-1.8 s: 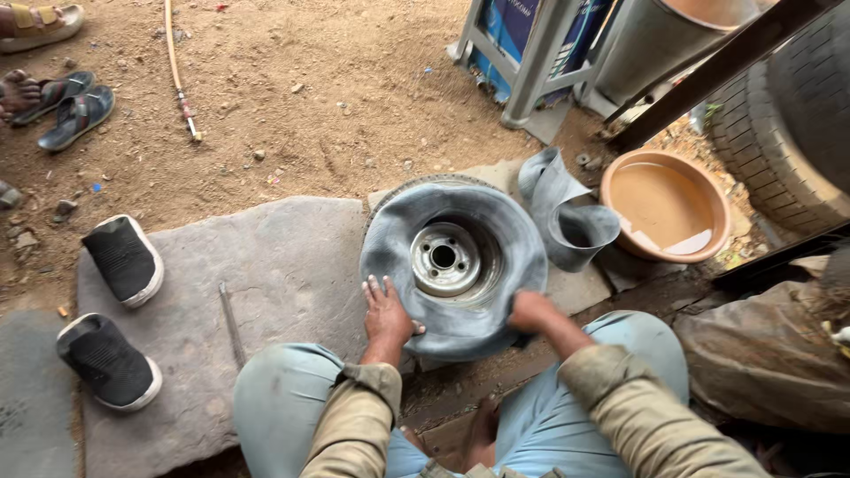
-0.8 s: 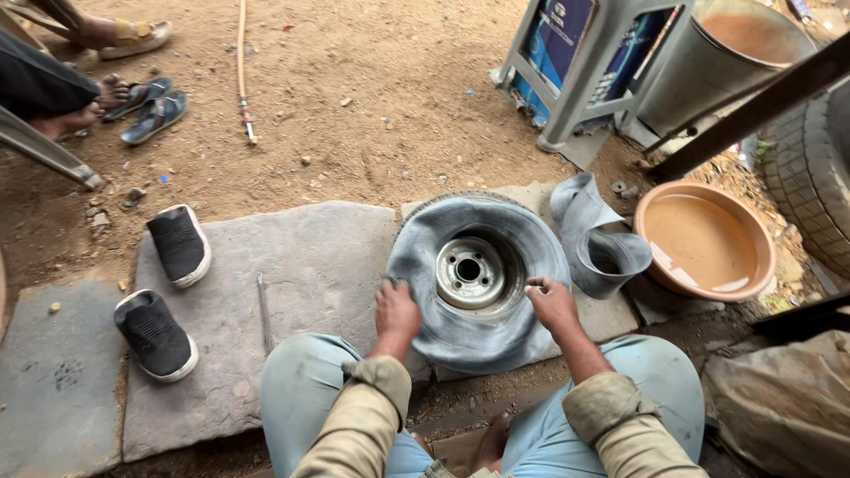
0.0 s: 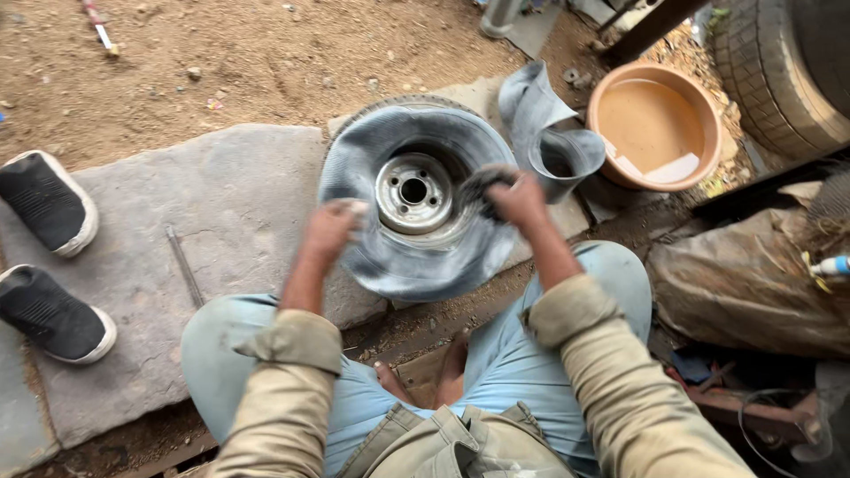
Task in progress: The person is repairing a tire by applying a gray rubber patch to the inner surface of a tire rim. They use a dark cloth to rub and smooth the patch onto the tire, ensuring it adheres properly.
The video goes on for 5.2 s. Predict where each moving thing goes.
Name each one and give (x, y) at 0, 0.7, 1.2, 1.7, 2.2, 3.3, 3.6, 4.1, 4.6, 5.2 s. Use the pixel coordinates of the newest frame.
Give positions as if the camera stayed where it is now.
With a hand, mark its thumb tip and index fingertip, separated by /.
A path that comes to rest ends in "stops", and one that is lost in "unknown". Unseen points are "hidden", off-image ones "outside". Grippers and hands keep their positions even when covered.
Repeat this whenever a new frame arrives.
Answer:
gray rubber inner tube: (418, 127) (425, 128) (418, 76) (411, 82) (422, 77) (416, 101) stops
dark cloth: (486, 187) (531, 211) (560, 187) (478, 196) (447, 224) (436, 241) stops
left hand: (363, 207)/(361, 203) (335, 211)/(326, 199) (298, 190)/(297, 175) (403, 215)/(387, 184) (423, 249)/(409, 213) (421, 256)/(418, 229) (419, 251)/(418, 227) (422, 252)/(417, 243) (420, 251)/(414, 247) (422, 256)/(415, 235)
right hand: (489, 188)/(479, 175) (510, 186)/(519, 183) (549, 160)/(551, 137) (465, 198)/(465, 179) (458, 241)/(440, 197) (444, 250)/(443, 226) (439, 251)/(435, 225) stops

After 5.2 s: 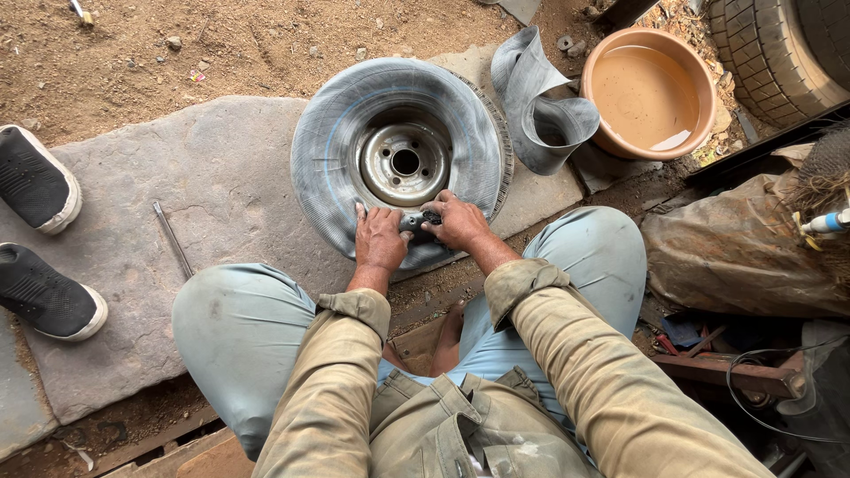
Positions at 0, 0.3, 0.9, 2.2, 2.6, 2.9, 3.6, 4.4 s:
gray rubber inner tube: (397, 80) (397, 80) (397, 82) (392, 85) (393, 83) (394, 81) (397, 82) (392, 109)
dark cloth: (425, 223) (425, 223) (425, 223) (425, 224) (426, 223) (423, 225) (430, 227) (400, 254)
left hand: (410, 236)/(402, 215) (411, 238)/(402, 216) (412, 238)/(403, 216) (408, 241)/(400, 219) (410, 239)/(403, 220) (410, 234)/(402, 215) (418, 255)/(412, 276) (374, 209)/(379, 212)
right hand: (422, 229)/(425, 210) (422, 223)/(430, 207) (422, 223)/(431, 208) (422, 225)/(431, 212) (425, 234)/(422, 208) (430, 237)/(417, 207) (441, 227)/(426, 219) (415, 261)/(400, 250)

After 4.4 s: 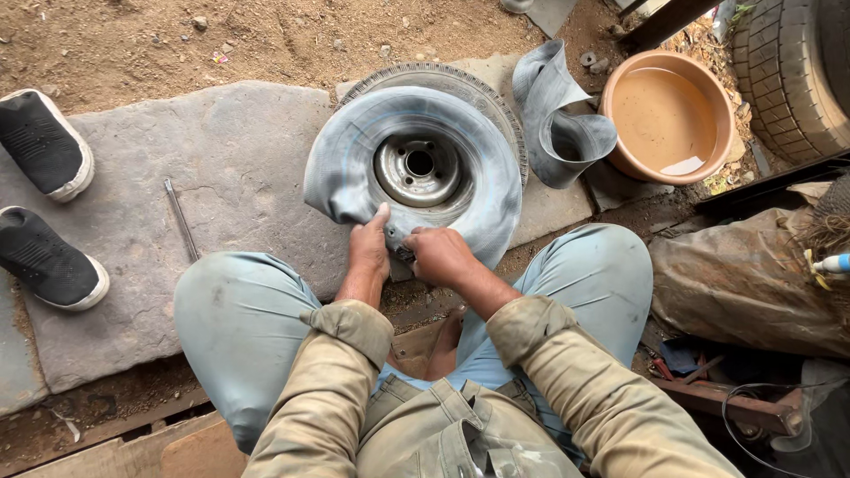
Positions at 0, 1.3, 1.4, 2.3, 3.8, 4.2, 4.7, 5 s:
dark cloth: (406, 252) (441, 236) (439, 236) (471, 270) (453, 285) stops
left hand: (384, 204)/(388, 208) (391, 213)/(394, 215) (390, 210)/(392, 211) (371, 206)/(375, 207) (380, 199)/(384, 204) (380, 197)/(385, 200) (397, 216)/(394, 206) (396, 219)/(394, 206)
right hand: (421, 260)/(407, 248) (423, 194)/(424, 197) (424, 190)/(425, 193) (422, 275)/(406, 237) (414, 284)/(401, 241) stops

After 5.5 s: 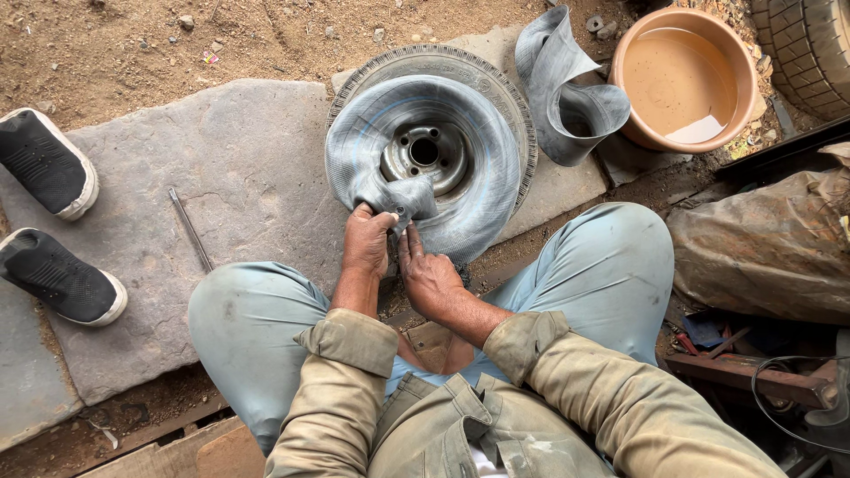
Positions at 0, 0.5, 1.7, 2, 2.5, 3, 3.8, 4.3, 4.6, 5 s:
gray rubber inner tube: (422, 96) (425, 96) (414, 97) (415, 101) (415, 103) (418, 107) (426, 100) (425, 92) (421, 97) (404, 86)
dark cloth: (461, 275) (460, 273) (465, 276) (462, 274) (460, 272) (427, 274) (429, 224) (424, 205) (450, 219) (435, 308)
left hand: (396, 217)/(392, 202) (395, 218)/(393, 198) (364, 193)/(357, 207) (361, 203)/(337, 213) (342, 195)/(332, 214) (337, 180)/(346, 189) (335, 176)/(348, 189) (395, 187)/(395, 190) (381, 191)/(385, 194) (358, 156)/(372, 150)
right hand: (418, 275)/(408, 231) (418, 275)/(409, 229) (419, 283)/(398, 245) (414, 278)/(397, 245) (415, 280)/(398, 249) (413, 240)/(410, 229) (402, 178)/(404, 186) (404, 155)/(405, 165) (420, 194)/(431, 184) (400, 282)/(418, 228)

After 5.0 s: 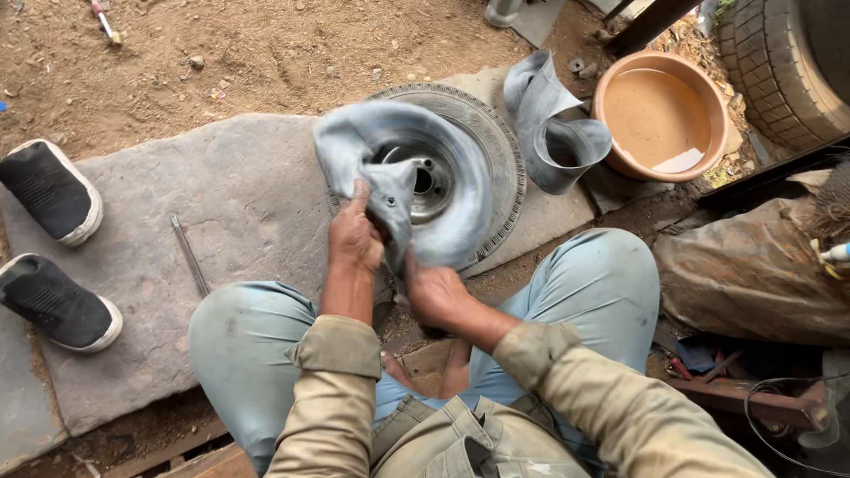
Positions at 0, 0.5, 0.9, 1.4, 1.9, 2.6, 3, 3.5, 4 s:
gray rubber inner tube: (402, 118) (385, 108) (387, 119) (392, 119) (390, 114) (381, 114) stops
dark cloth: (432, 325) (435, 300) (451, 263) (436, 266) (430, 260) (428, 257) (431, 255) (429, 255) (468, 188)
left hand: (360, 180)/(373, 175) (378, 221)/(393, 218) (385, 230)/(397, 227) (394, 234)/(396, 229) (391, 230)/(393, 224) (386, 222)/(391, 219) stops
right hand: (398, 300)/(415, 248) (409, 287)/(412, 269) (434, 227)/(439, 204) (415, 220)/(413, 229) (417, 218)/(418, 226) (416, 214)/(414, 219) (415, 214)/(414, 217) (416, 212)/(413, 215) (446, 176)/(454, 179)

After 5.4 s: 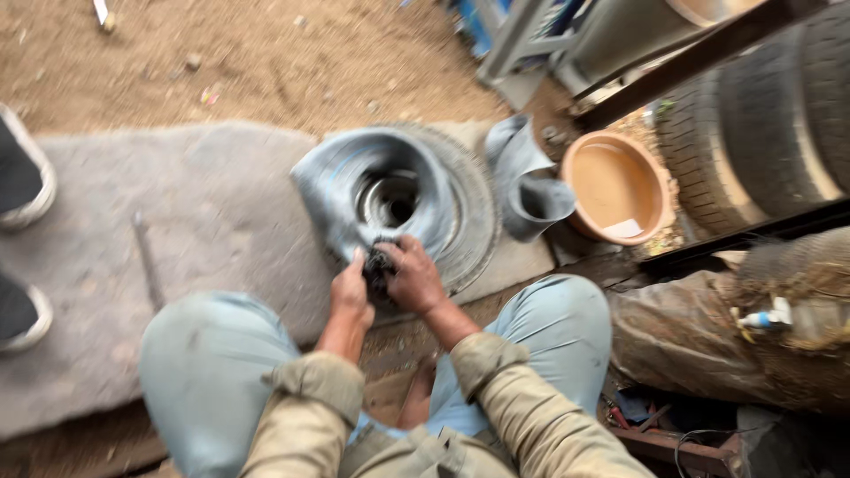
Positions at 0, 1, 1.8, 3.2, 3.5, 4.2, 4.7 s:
gray rubber inner tube: (372, 147) (384, 145) (381, 143) (379, 144) (378, 142) (394, 145) (394, 145)
dark cloth: (379, 267) (406, 272) (392, 264) (382, 286) (400, 265) (442, 243) (402, 239)
left hand: (357, 250)/(374, 253) (358, 244)/(373, 247) (355, 243)/(372, 247) (351, 243)/(368, 246) (350, 239)/(364, 246) (299, 217)/(318, 227) (341, 240)/(417, 232)
right hand: (386, 271)/(378, 246) (407, 275)/(405, 258) (403, 269)/(390, 244) (392, 296)/(376, 269) (411, 273)/(399, 241) (450, 238)/(442, 217) (397, 254)/(394, 240)

